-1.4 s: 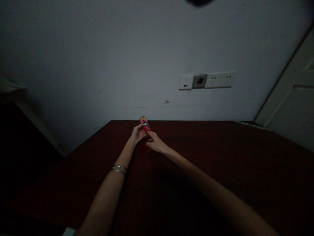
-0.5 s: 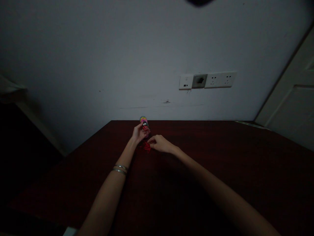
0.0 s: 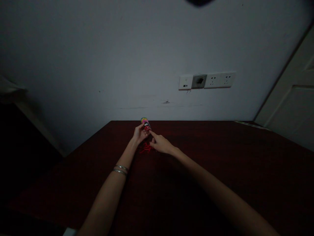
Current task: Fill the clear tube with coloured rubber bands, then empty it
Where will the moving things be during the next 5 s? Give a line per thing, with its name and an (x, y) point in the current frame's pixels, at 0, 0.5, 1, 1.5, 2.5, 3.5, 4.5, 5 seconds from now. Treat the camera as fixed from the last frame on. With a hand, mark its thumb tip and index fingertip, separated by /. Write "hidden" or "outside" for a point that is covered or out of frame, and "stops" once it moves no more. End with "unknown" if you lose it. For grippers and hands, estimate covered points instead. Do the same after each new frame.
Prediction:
clear plastic tube: (146, 125) (149, 125) (151, 125) (146, 125) (156, 129) (157, 127) (166, 122) (169, 123)
bunch of black rubber bands: (147, 127) (150, 127) (151, 128) (147, 128) (155, 138) (156, 134) (162, 126) (165, 127)
bunch of pink rubber bands: (146, 123) (149, 123) (151, 123) (146, 123) (154, 132) (156, 131) (166, 122) (170, 122)
bunch of yellow rubber bands: (144, 120) (148, 120) (150, 120) (145, 120) (156, 128) (157, 127) (169, 118) (171, 119)
left hand: (144, 124)/(147, 125) (148, 125)/(152, 125) (149, 125)/(154, 125) (144, 124)/(149, 124) (151, 133)/(154, 126) (153, 128)/(158, 127) (155, 128)/(155, 128) (159, 133)/(159, 133)
right hand: (151, 144)/(148, 132) (147, 143)/(153, 128) (147, 143)/(149, 129) (147, 147)/(145, 134) (158, 132)/(158, 120) (157, 128)/(158, 115) (169, 117)/(173, 113) (172, 117)/(173, 116)

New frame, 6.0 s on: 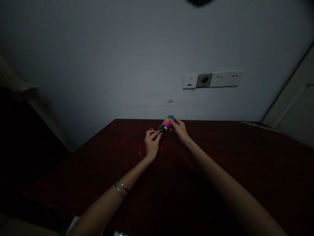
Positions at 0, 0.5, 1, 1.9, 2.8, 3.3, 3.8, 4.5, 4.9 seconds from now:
bunch of black rubber bands: (162, 129) (162, 130) (162, 134) (164, 129) (162, 132) (161, 133) (161, 142) (164, 144) (164, 144)
left hand: (161, 135)/(160, 131) (161, 135)/(160, 135) (155, 136)/(156, 137) (162, 138)/(162, 136) (161, 142)/(162, 133) (158, 141)/(158, 137) (155, 135)/(158, 137) (159, 139)/(161, 133) (158, 144)/(159, 138)
right hand: (170, 119)/(169, 118) (169, 121)/(170, 119) (173, 120)/(174, 118) (171, 119)/(174, 111) (169, 122)/(171, 113) (170, 120)/(173, 111) (170, 119)/(173, 111) (170, 119)/(173, 113) (166, 123)/(167, 113)

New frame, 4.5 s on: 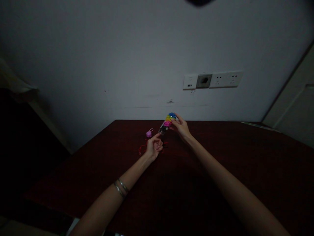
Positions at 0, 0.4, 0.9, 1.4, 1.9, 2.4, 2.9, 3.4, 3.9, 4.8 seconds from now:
clear plastic tube: (168, 123) (164, 127) (165, 125) (170, 123) (169, 123) (168, 124) (162, 127) (166, 125) (167, 124) (164, 127)
bunch of pink rubber bands: (167, 123) (164, 127) (164, 126) (169, 124) (168, 124) (167, 125) (162, 128) (165, 126) (166, 126) (163, 128)
bunch of yellow rubber bands: (169, 119) (165, 122) (166, 122) (171, 119) (170, 118) (169, 120) (163, 123) (167, 121) (169, 121) (164, 123)
left hand: (159, 139)/(162, 134) (159, 144)/(160, 138) (158, 143)/(158, 139) (160, 138)/(161, 139) (154, 136)/(156, 135) (161, 142)/(164, 132) (160, 144)/(162, 136) (159, 142)/(160, 137) (158, 136)/(160, 137) (160, 144)/(163, 134)
right hand: (171, 120)/(173, 113) (167, 123)/(168, 114) (168, 123)/(169, 114) (173, 119)/(175, 112) (173, 119)/(175, 112) (171, 121)/(172, 113) (166, 126)/(166, 116) (169, 122)/(170, 114) (171, 121)/(173, 113) (167, 124)/(168, 115)

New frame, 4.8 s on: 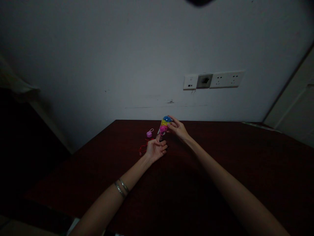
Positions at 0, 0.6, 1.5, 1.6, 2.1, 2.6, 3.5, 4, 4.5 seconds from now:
clear plastic tube: (164, 127) (165, 126) (154, 129) (154, 134) (159, 128) (160, 127) (164, 125) (162, 127) (165, 125)
bunch of pink rubber bands: (163, 128) (164, 128) (151, 135) (154, 142) (157, 133) (158, 132) (161, 128) stops
bunch of yellow rubber bands: (164, 123) (166, 122) (153, 128) (153, 136) (158, 127) (159, 126) (164, 123) (162, 124) (165, 124)
left hand: (160, 144)/(163, 135) (159, 143)/(161, 137) (150, 134)/(155, 131) (151, 135)/(155, 132) (150, 134)/(152, 133) (148, 136)/(150, 134) (156, 142)/(158, 135) (157, 147)/(160, 138) (158, 135)/(160, 136)
right hand: (167, 125)/(168, 115) (168, 123)/(170, 114) (155, 133)/(155, 121) (155, 135)/(154, 123) (161, 129)/(162, 118) (162, 130)/(162, 119) (167, 123)/(169, 114) (165, 127)/(164, 117) (168, 124)/(169, 115)

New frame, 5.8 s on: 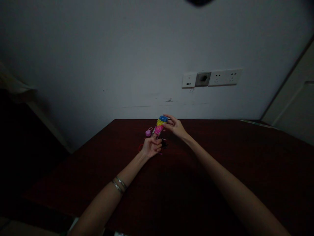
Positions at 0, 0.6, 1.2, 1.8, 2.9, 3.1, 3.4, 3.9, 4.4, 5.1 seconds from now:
clear plastic tube: (160, 127) (163, 124) (165, 122) (164, 122) (161, 126) (164, 124) (166, 123) (167, 121) (161, 126) (165, 124)
bunch of pink rubber bands: (158, 130) (159, 130) (158, 131) (158, 130) (158, 131) (159, 131) (158, 132) (159, 144) (159, 145) (159, 147)
left hand: (157, 143)/(160, 134) (158, 132)/(159, 134) (158, 133)/(156, 137) (154, 135)/(159, 133) (157, 141)/(161, 134) (158, 138)/(159, 136) (156, 134)/(158, 134) (154, 137)/(156, 133) (158, 146)/(161, 130) (160, 138)/(161, 133)
right hand: (163, 125)/(163, 115) (166, 122)/(168, 114) (169, 119)/(172, 111) (169, 119)/(171, 110) (165, 123)/(165, 114) (167, 121)/(168, 113) (170, 119)/(171, 111) (170, 118)/(172, 110) (164, 125)/(164, 115) (168, 120)/(169, 113)

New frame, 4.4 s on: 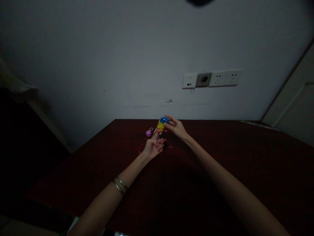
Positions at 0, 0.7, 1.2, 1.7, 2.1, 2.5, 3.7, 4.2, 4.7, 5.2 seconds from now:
clear plastic tube: (161, 126) (165, 124) (167, 122) (167, 123) (161, 126) (162, 127) (167, 121) (165, 123) stops
bunch of yellow rubber bands: (161, 126) (163, 127) (163, 127) (164, 126) (160, 128) (161, 129) (163, 144) stops
left hand: (158, 147)/(162, 130) (160, 138)/(161, 133) (152, 133)/(157, 136) (155, 135)/(156, 133) (158, 143)/(163, 132) (159, 145)/(163, 132) (153, 134)/(159, 136) (159, 136)/(155, 138) (156, 137)/(154, 139) (155, 136)/(155, 136)
right hand: (165, 125)/(165, 116) (169, 121)/(170, 114) (170, 119)/(173, 111) (170, 120)/(172, 111) (165, 124)/(166, 116) (165, 125)/(165, 116) (171, 117)/(173, 108) (168, 120)/(169, 109) (165, 123)/(164, 111) (165, 122)/(165, 111)

